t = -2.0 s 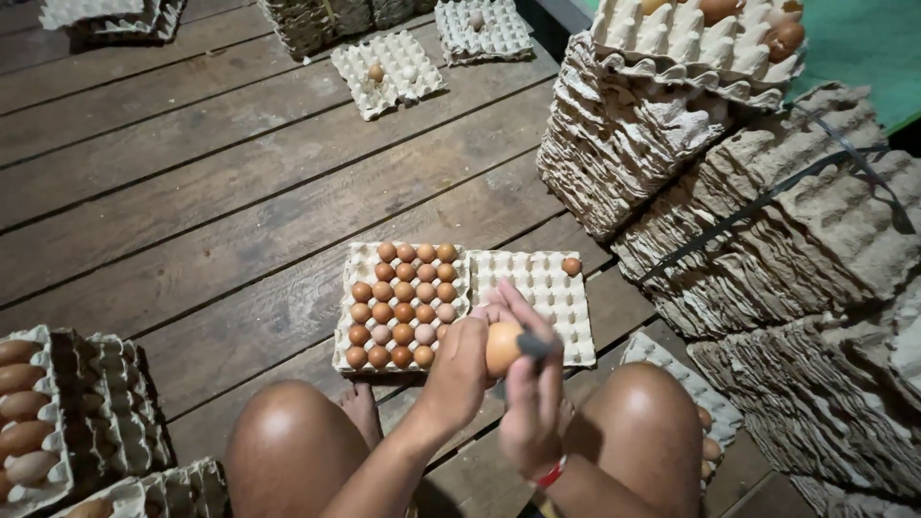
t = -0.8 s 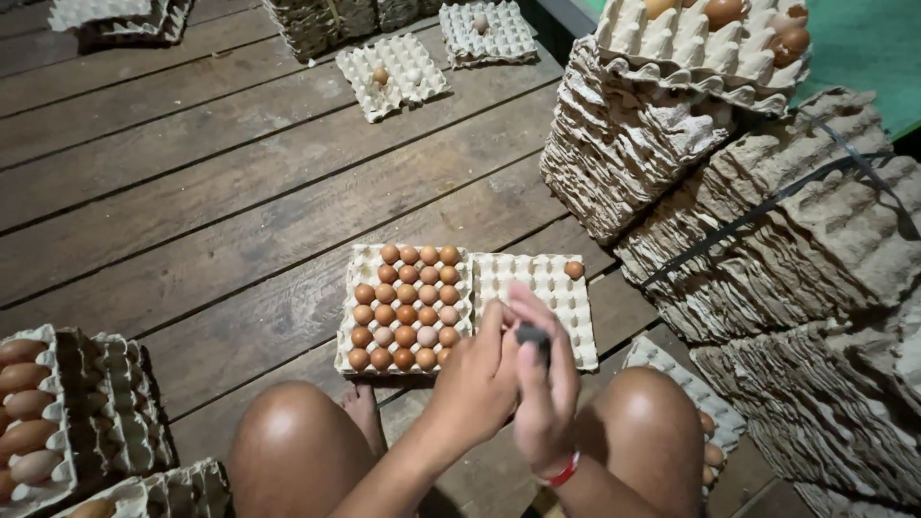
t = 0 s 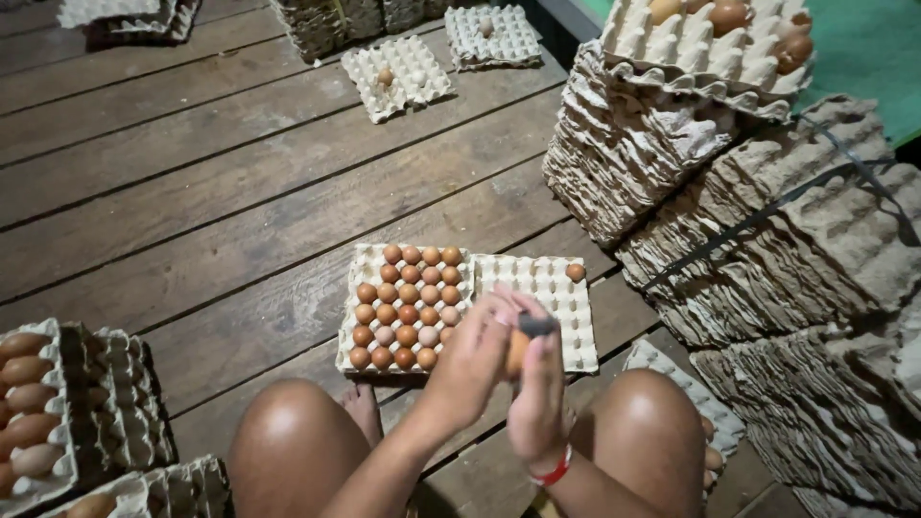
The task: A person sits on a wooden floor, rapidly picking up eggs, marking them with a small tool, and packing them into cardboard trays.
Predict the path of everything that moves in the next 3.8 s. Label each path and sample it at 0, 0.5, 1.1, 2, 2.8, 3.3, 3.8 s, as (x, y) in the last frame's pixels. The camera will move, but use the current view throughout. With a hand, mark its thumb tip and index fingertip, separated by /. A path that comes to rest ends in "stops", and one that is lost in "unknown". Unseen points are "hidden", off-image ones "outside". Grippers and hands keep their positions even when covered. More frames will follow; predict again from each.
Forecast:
brown egg: (515, 353) (512, 356) (485, 330) (364, 268) stops
small dark sanding pad: (534, 325) (534, 314) (579, 271) (570, 237) hidden hidden hidden
left hand: (501, 311)/(514, 330) (501, 303)/(521, 322) (485, 299)/(497, 310) (373, 270)/(363, 266) (463, 260)/(457, 260) (570, 273)/(573, 264) (592, 272)/(581, 259)
right hand: (537, 340)/(527, 301) (537, 324)/(527, 291) (570, 272)/(557, 249) (557, 239)/(555, 231) (754, 284)/(751, 262) unknown

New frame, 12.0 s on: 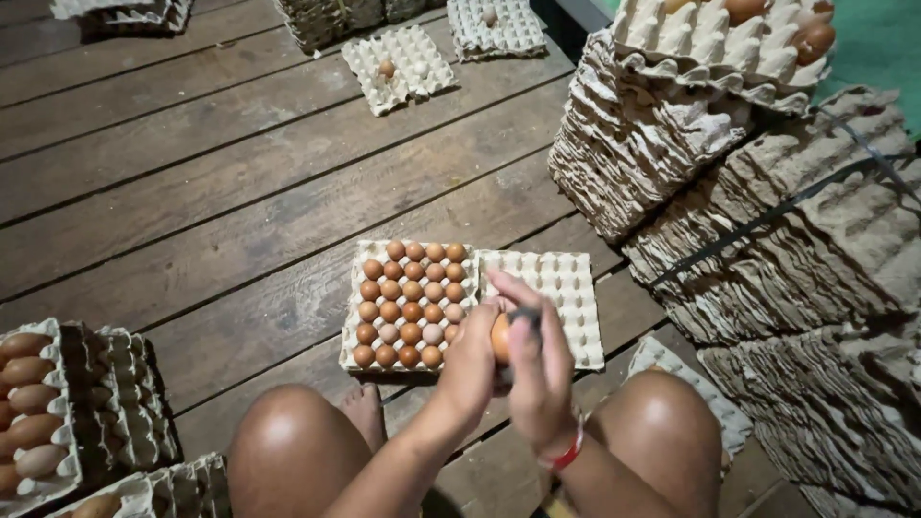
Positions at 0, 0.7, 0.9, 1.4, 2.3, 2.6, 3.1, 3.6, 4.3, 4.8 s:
brown egg: (502, 337) (522, 348) (529, 352) (509, 343) (500, 333) (495, 317) (511, 340) (509, 339) (536, 342) (528, 336)
small dark sanding pad: (524, 318) (515, 332) (543, 299) (528, 316) (517, 336) (523, 328) (536, 304) (531, 302) (554, 300) (551, 301)
left hand: (495, 310)/(507, 329) (508, 302)/(529, 323) (514, 309)/(531, 322) (490, 305)/(513, 329) (482, 305)/(511, 315) (505, 299)/(515, 308) (494, 295)/(523, 312) (487, 295)/(515, 316) (540, 366)/(536, 326) (536, 360)/(548, 322)
right hand: (516, 332)/(498, 289) (527, 341)/(509, 301) (528, 330)/(510, 291) (526, 337)/(509, 299) (533, 345)/(515, 308) (529, 348)/(512, 311) (531, 332)/(512, 298) (536, 328)/(515, 296) (559, 319)/(539, 291) (560, 322)/(540, 294)

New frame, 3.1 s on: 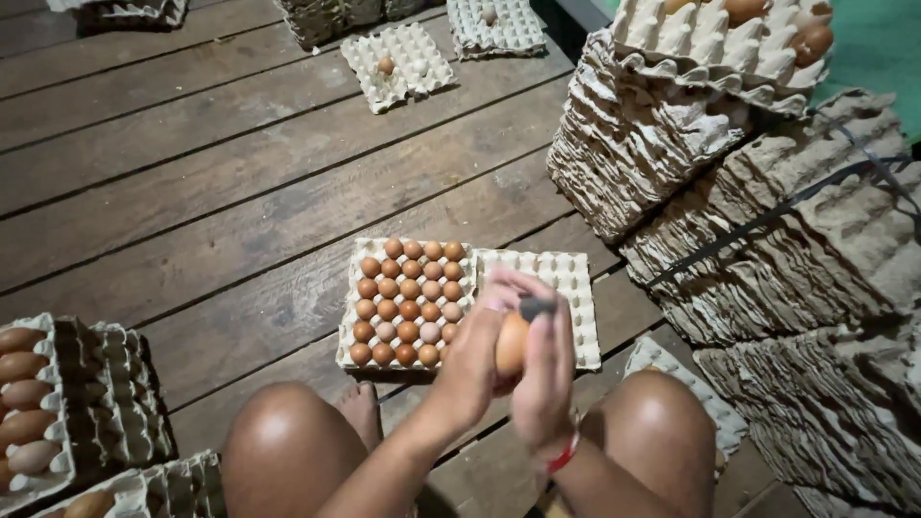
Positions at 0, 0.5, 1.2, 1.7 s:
brown egg: (511, 344) (509, 343) (536, 347) (529, 341)
small dark sanding pad: (537, 308) (532, 306) (555, 304) (552, 305)
left hand: (495, 298)/(524, 316) (488, 298)/(516, 320) (541, 372)/(537, 331) (537, 365)/(549, 327)
right hand: (532, 336)/(512, 301) (536, 333)/(516, 299) (560, 323)/(539, 294) (561, 327)/(540, 298)

